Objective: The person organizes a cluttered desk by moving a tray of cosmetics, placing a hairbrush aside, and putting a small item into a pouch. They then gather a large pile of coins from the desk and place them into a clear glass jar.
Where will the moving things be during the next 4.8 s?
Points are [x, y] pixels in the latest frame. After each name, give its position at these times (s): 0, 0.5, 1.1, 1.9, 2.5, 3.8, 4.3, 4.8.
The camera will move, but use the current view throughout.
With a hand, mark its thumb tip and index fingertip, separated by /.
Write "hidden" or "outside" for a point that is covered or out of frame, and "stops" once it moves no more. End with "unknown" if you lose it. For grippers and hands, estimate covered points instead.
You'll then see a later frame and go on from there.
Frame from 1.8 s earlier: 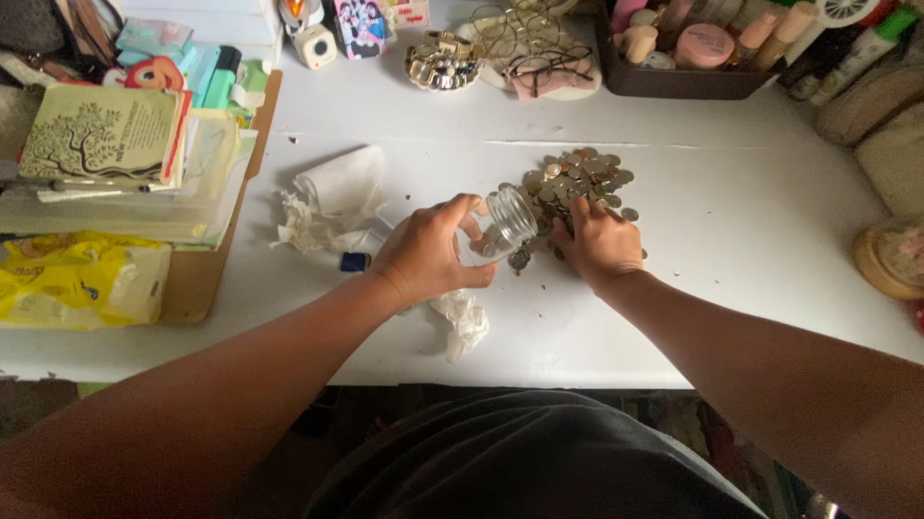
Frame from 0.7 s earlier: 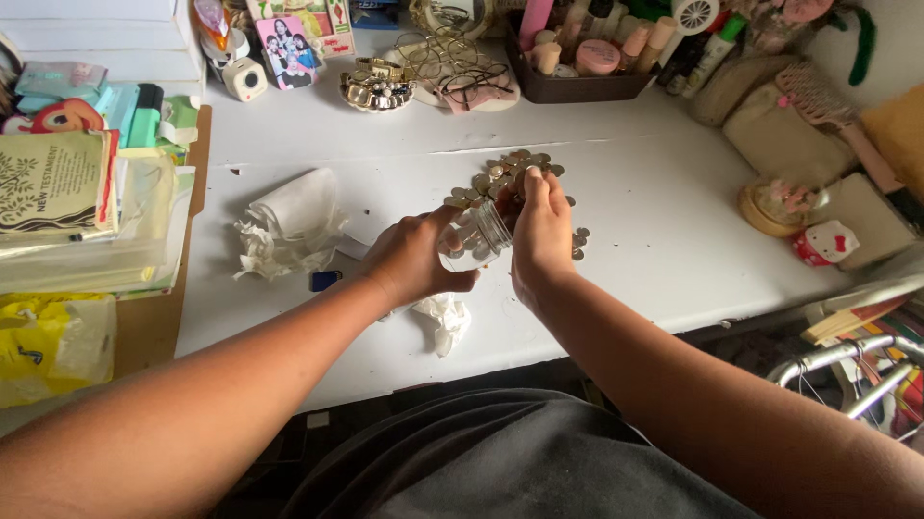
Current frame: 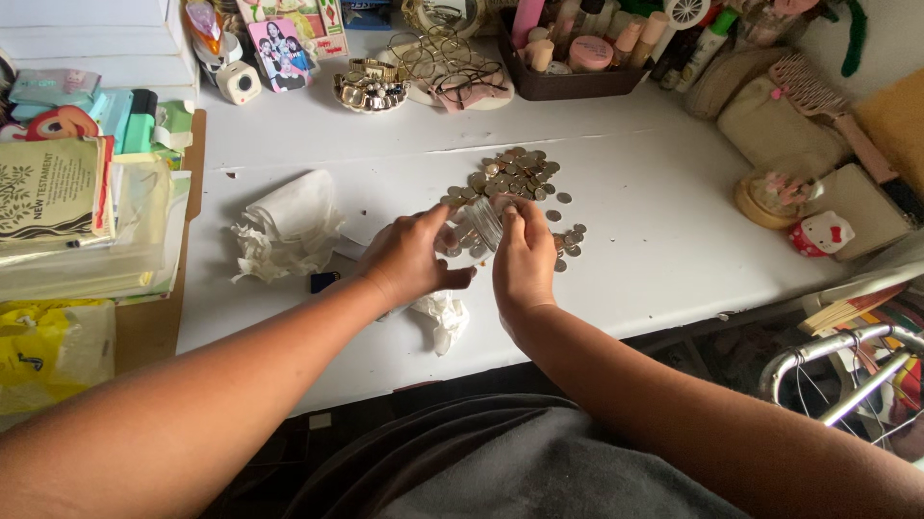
clear glass jar: [465, 238] [453, 232] [458, 232] [459, 231] [448, 222] [445, 215] [454, 235] [450, 239]
pile of coins: [517, 180] [517, 180] [517, 180] [517, 180] [522, 188] [520, 205] [507, 200] [507, 200]
left hand: [471, 280]/[455, 224] [466, 267]/[445, 209] [470, 269]/[448, 211] [469, 269]/[447, 211] [461, 255]/[437, 202] [461, 248]/[435, 196] [464, 272]/[443, 221] [460, 277]/[445, 210]
right hand: [513, 208]/[495, 201] [497, 200]/[481, 189] [507, 196]/[499, 188] [509, 177]/[482, 170] [505, 252]/[528, 202] [502, 183]/[520, 178] [511, 137]/[505, 162] [499, 152]/[496, 173]

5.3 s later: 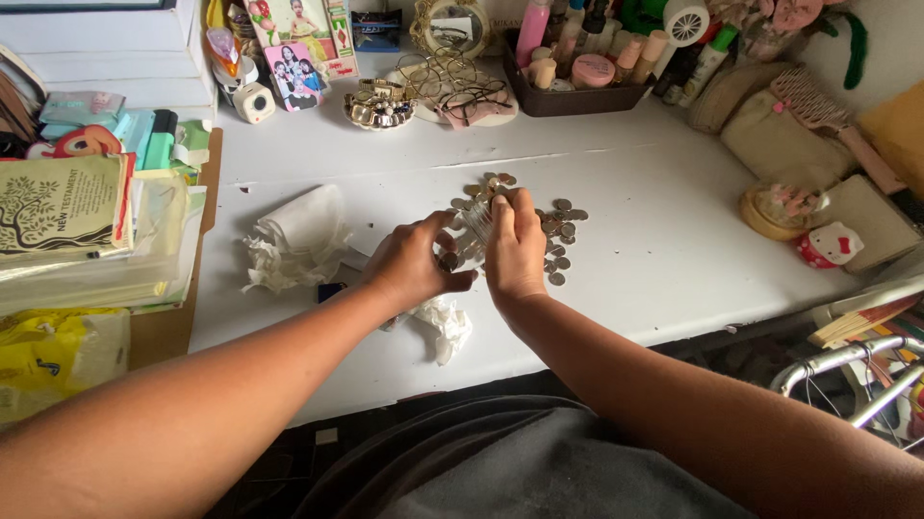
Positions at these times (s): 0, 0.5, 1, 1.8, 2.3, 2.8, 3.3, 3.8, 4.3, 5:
clear glass jar: [458, 247] [456, 241] [435, 235] [438, 227] [447, 228] [518, 216] [565, 241] [546, 250] stops
pile of coins: [527, 219] [527, 219] [527, 219] [510, 204] [509, 209] [546, 230] [546, 230] [502, 215] [500, 214] [498, 204]
left hand: [474, 283]/[454, 215] [472, 276]/[453, 213] [461, 263]/[430, 205] [460, 253]/[426, 199] [470, 259]/[440, 205] [541, 247]/[513, 186] [596, 267]/[567, 195] [472, 271]/[472, 231] [466, 247]/[460, 224] [479, 251]/[480, 227]
right hand: [501, 197]/[491, 209] [498, 204]/[489, 212] [532, 233]/[556, 196] [497, 223]/[507, 205] [503, 205]/[518, 219] [542, 130]/[550, 162] [624, 172]/[616, 172] [553, 262]/[543, 223] [527, 254]/[519, 210] [521, 259]/[514, 204]

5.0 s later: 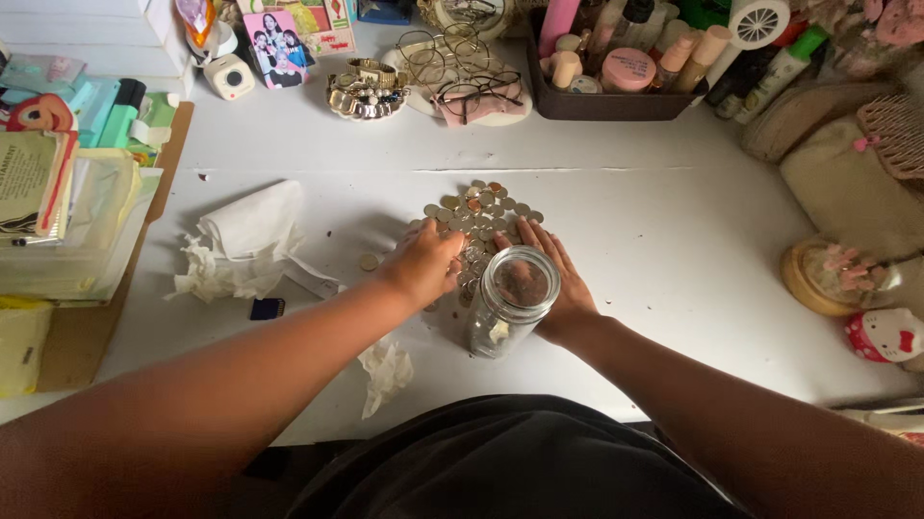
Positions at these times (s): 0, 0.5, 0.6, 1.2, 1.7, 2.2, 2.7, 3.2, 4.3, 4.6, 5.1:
pile of coins: [478, 228] [472, 235] [473, 241] [477, 240] [484, 241] [480, 256] [426, 350] stops
left hand: [452, 279]/[455, 251] [454, 237]/[457, 208] [456, 236]/[461, 202] [452, 248]/[465, 242] [456, 274]/[458, 244] [462, 278]/[458, 264] [539, 254]/[541, 240] [482, 246]/[485, 247] [401, 322]/[404, 293] [404, 304]/[411, 289] [504, 248]/[505, 230]
right hand: [495, 298]/[495, 232] [490, 236]/[489, 198] [487, 220]/[479, 186] [515, 245]/[510, 231] [543, 248]/[548, 212] [497, 297]/[492, 265] [509, 268]/[511, 252] [561, 243]/[555, 228] [533, 320]/[535, 294] [551, 305]/[552, 294] [572, 235]/[559, 216]

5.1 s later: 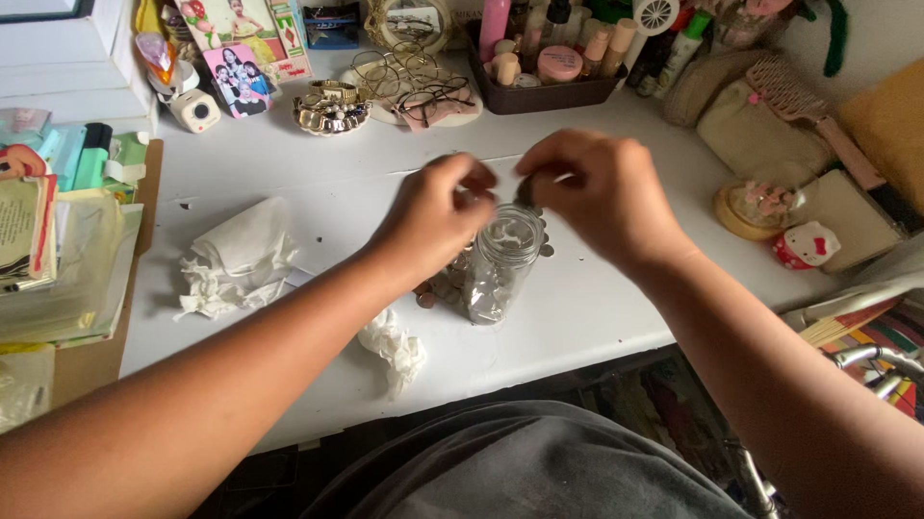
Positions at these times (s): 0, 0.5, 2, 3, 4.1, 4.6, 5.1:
pile of coins: [455, 274] [455, 274] [455, 274] [457, 225] [447, 224] stops
left hand: [490, 207]/[489, 194] [427, 288]/[435, 268] [456, 216]/[454, 202] [447, 240]/[445, 244] [439, 276]/[431, 265] [449, 334]/[459, 351] [523, 434]/[553, 435]
right hand: [544, 186]/[531, 172] [534, 264]/[535, 232] [522, 229]/[521, 208] [474, 260]/[459, 237] [497, 279]/[483, 264] [516, 299]/[509, 286] [541, 328]/[525, 302]

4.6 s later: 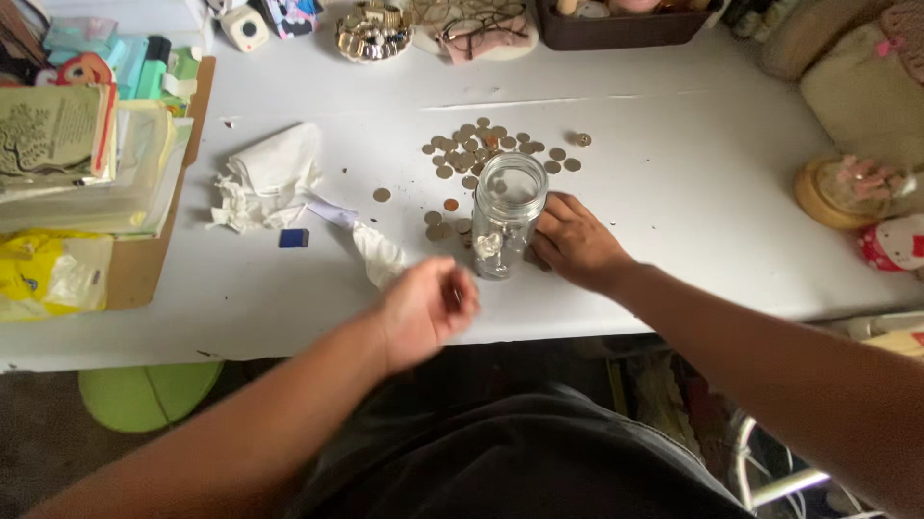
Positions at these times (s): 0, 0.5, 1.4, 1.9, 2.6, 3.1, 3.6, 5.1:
pile of coins: [474, 156] [474, 156] [572, 232] [481, 166] stops
handful of coins: hidden [515, 394] [568, 347] [557, 345] [556, 342] [564, 355] [555, 349] [540, 354]
left hand: [455, 266]/[461, 283] [515, 372]/[545, 378] [563, 313]/[591, 322] [552, 325]/[573, 325] [551, 319]/[568, 311] [564, 322]/[576, 328] [543, 322]/[558, 315] [535, 328]/[550, 328]
right hand: [531, 242]/[527, 228] [550, 273]/[539, 246] [614, 318]/[582, 294] [593, 350]/[572, 312] [581, 380]/[570, 326] [580, 285]/[571, 240] [588, 386]/[564, 339] [601, 265]/[597, 214]

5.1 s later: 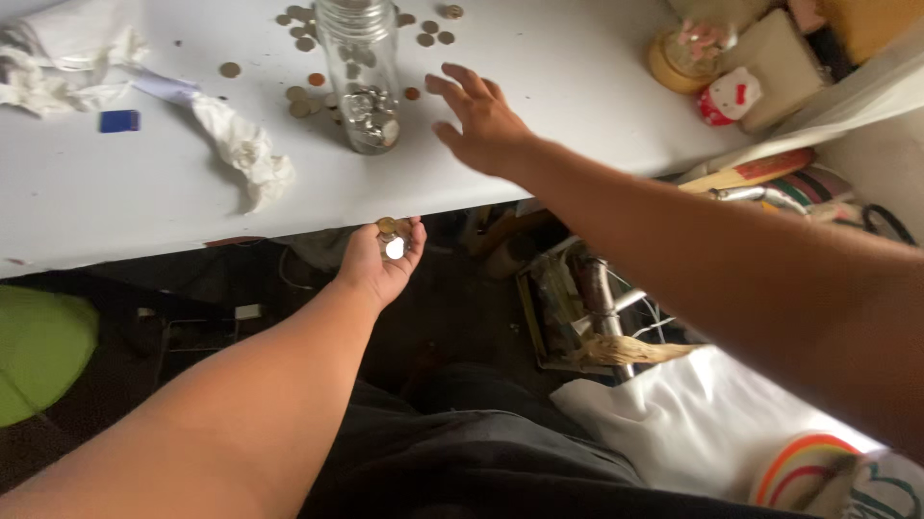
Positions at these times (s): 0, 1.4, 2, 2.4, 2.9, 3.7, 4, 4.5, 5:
handful of coins: [394, 238] [382, 250] outside hidden hidden hidden hidden hidden hidden
left hand: [387, 212]/[402, 211] [380, 218]/[398, 224] outside outside outside outside outside outside outside
right hand: [438, 131]/[431, 78] [472, 170]/[448, 144] outside outside outside outside outside outside outside

